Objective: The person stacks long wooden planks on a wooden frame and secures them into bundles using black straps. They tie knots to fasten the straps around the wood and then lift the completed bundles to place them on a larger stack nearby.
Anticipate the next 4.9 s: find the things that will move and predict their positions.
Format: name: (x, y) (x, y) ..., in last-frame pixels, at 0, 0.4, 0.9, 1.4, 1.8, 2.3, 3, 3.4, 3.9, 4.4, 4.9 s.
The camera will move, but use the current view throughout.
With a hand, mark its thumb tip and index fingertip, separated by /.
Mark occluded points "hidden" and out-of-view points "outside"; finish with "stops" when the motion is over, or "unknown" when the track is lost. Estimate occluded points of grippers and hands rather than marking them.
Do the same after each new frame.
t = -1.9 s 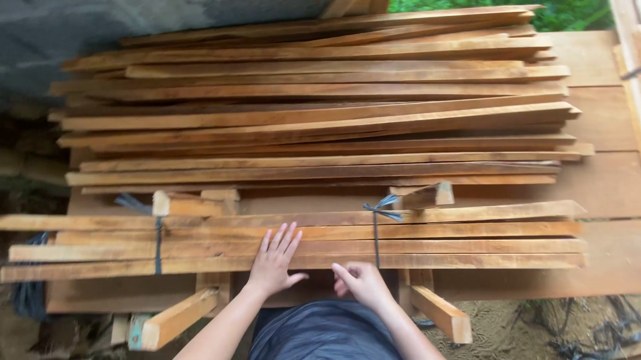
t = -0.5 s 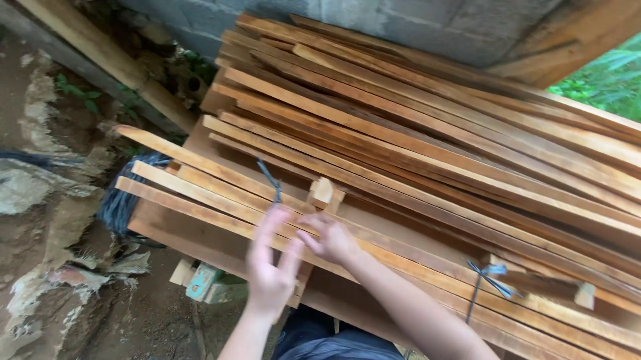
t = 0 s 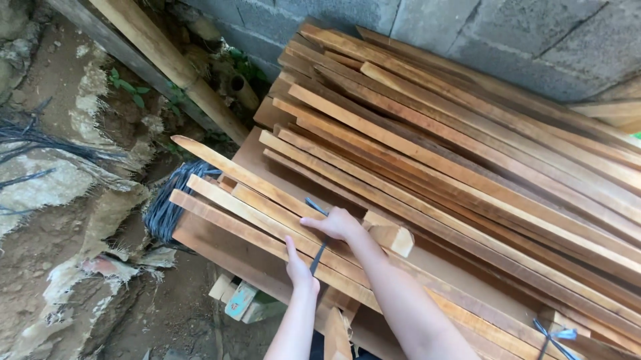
strapped bundle of wooden planks: (406, 295) (407, 299) (417, 292) (417, 292) (417, 292) (417, 292) (418, 294) (420, 297) (414, 299) (408, 300) (423, 305)
left hand: (287, 238)/(297, 238) (288, 241)/(298, 241) (283, 247)/(288, 248) (361, 337)/(362, 338) (413, 286)/(393, 289) (410, 291)/(395, 292) (411, 291)/(391, 302) (411, 289)/(391, 298) (404, 295)/(386, 294) (391, 292)/(380, 286) (401, 302)/(389, 296)
right hand: (303, 224)/(327, 224) (300, 229)/(314, 223) (352, 277)/(354, 255) (493, 334)/(515, 319) (485, 330)/(525, 314) (485, 319)/(506, 314) (485, 305)/(497, 317) (487, 304)/(498, 315) (486, 298)/(482, 299) (476, 318)/(475, 296) (514, 335)/(509, 304)

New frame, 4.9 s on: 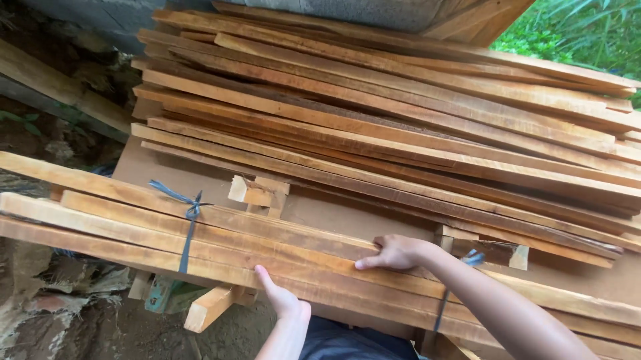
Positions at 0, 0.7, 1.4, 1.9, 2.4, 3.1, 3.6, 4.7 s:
strapped bundle of wooden planks: (316, 268) (439, 332) outside outside outside outside outside outside
left hand: (255, 268)/(268, 268) outside/(377, 346) outside outside outside outside outside outside
right hand: (358, 266)/(376, 243) outside outside outside outside outside outside outside

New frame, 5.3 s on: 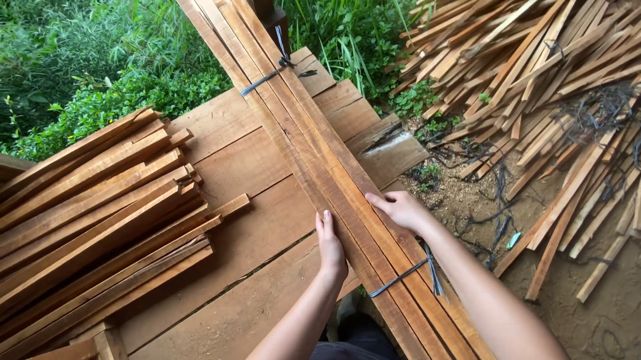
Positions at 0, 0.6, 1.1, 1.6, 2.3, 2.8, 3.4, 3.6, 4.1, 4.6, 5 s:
strapped bundle of wooden planks: (325, 172) (322, 176) (323, 155) (315, 142) (312, 140) (316, 131) (313, 128) (320, 128) (324, 130) (322, 134) (326, 150)
left hand: (327, 211)/(320, 209) (320, 217)/(319, 208) (320, 188)/(317, 182) (337, 193)/(328, 194) (339, 198)/(331, 194) (384, 234)/(366, 221) (408, 256)/(384, 244) (406, 256)/(380, 244) (406, 259)/(384, 248) (412, 272)/(407, 259) (429, 309)/(414, 290)
right hand: (366, 198)/(379, 206) (380, 198)/(375, 186) (377, 167)/(368, 155) (399, 173)/(383, 174) (399, 174)/(392, 174) (440, 230)/(432, 221) (423, 216)/(421, 204) (439, 239)/(439, 229) (444, 242)/(446, 227) (452, 251)/(443, 237) (474, 287)/(465, 264)

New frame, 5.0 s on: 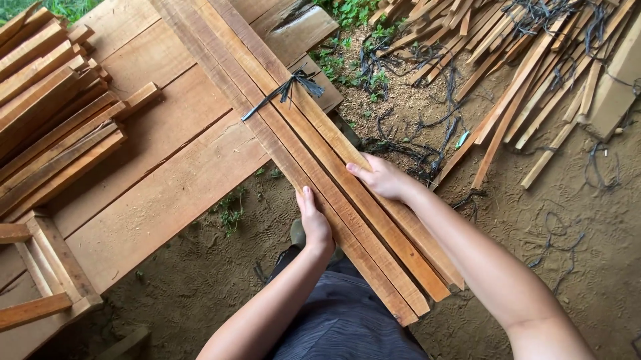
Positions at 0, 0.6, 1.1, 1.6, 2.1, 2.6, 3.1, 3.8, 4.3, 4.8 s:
strapped bundle of wooden planks: (235, 48) (253, 38) (277, 37) (298, 10) stops
left hand: (304, 188)/(302, 178) (301, 153)/(300, 157) (312, 153)/(312, 152) (140, 194)/(145, 188) (17, 194)/(11, 186) outside outside outside outside outside
right hand: (344, 164)/(352, 153) (353, 157)/(372, 141) (371, 152)/(399, 147) (272, 131)/(283, 120) (47, 167)/(46, 145) outside outside outside outside outside

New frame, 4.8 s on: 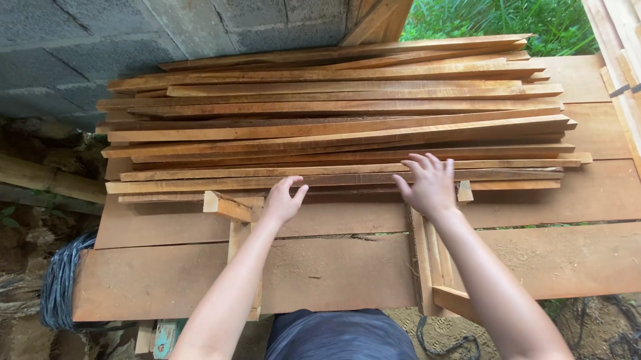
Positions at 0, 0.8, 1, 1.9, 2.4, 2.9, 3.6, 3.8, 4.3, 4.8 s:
long wooden plank with tapered end: (343, 88) (336, 101) (337, 99) (339, 119) (346, 135) (346, 158) (333, 221) (337, 219) (332, 229) (335, 255)
left hand: (306, 187)/(300, 178) (305, 106)/(291, 89) (306, 103)/(293, 84) (292, 120)/(299, 108) (285, 142)/(293, 126) (289, 173)/(280, 151) (304, 231)/(290, 216) (302, 229)/(290, 212) (309, 237)/(302, 220) (314, 263)/(306, 246)
right hand: (395, 177)/(408, 158) (361, 102)/(374, 80) (357, 102)/(374, 76) (366, 112)/(368, 107) (370, 138)/(363, 115) (358, 169)/(378, 144) (344, 229)/(357, 213) (344, 227)/(355, 209) (346, 234)/(357, 220) (347, 263)/(359, 246)

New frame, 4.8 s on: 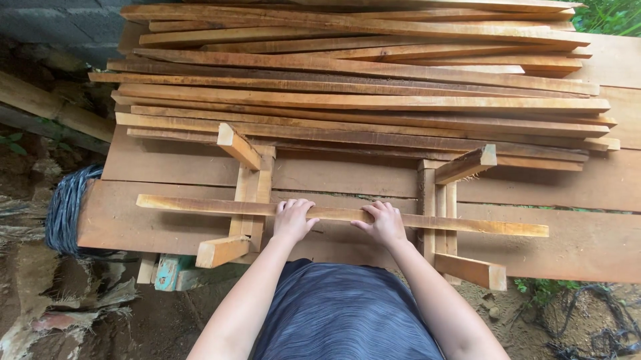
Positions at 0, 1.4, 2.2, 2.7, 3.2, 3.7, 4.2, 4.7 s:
long wooden plank with tapered end: (340, 215) (341, 235) (340, 213) hidden hidden hidden hidden hidden
bunch of loose wooden planks: (351, 24) (351, 24) (351, 24) (351, 24) (358, 7) (347, 20) (351, 21) (351, 74)
left hand: (319, 221)/(312, 203) (310, 236)/(304, 223) (335, 91)/(330, 91) outside (315, 28)/outside (310, 38)/(301, 19) (305, 41)/(302, 23) (323, 64)/(306, 56)
right hand: (352, 223)/(365, 208) (354, 239)/(373, 232) (366, 79)/(371, 79) (402, 10)/outside (401, 27)/outside (394, 38)/(400, 13) (407, 43)/(404, 13) (390, 73)/(405, 60)

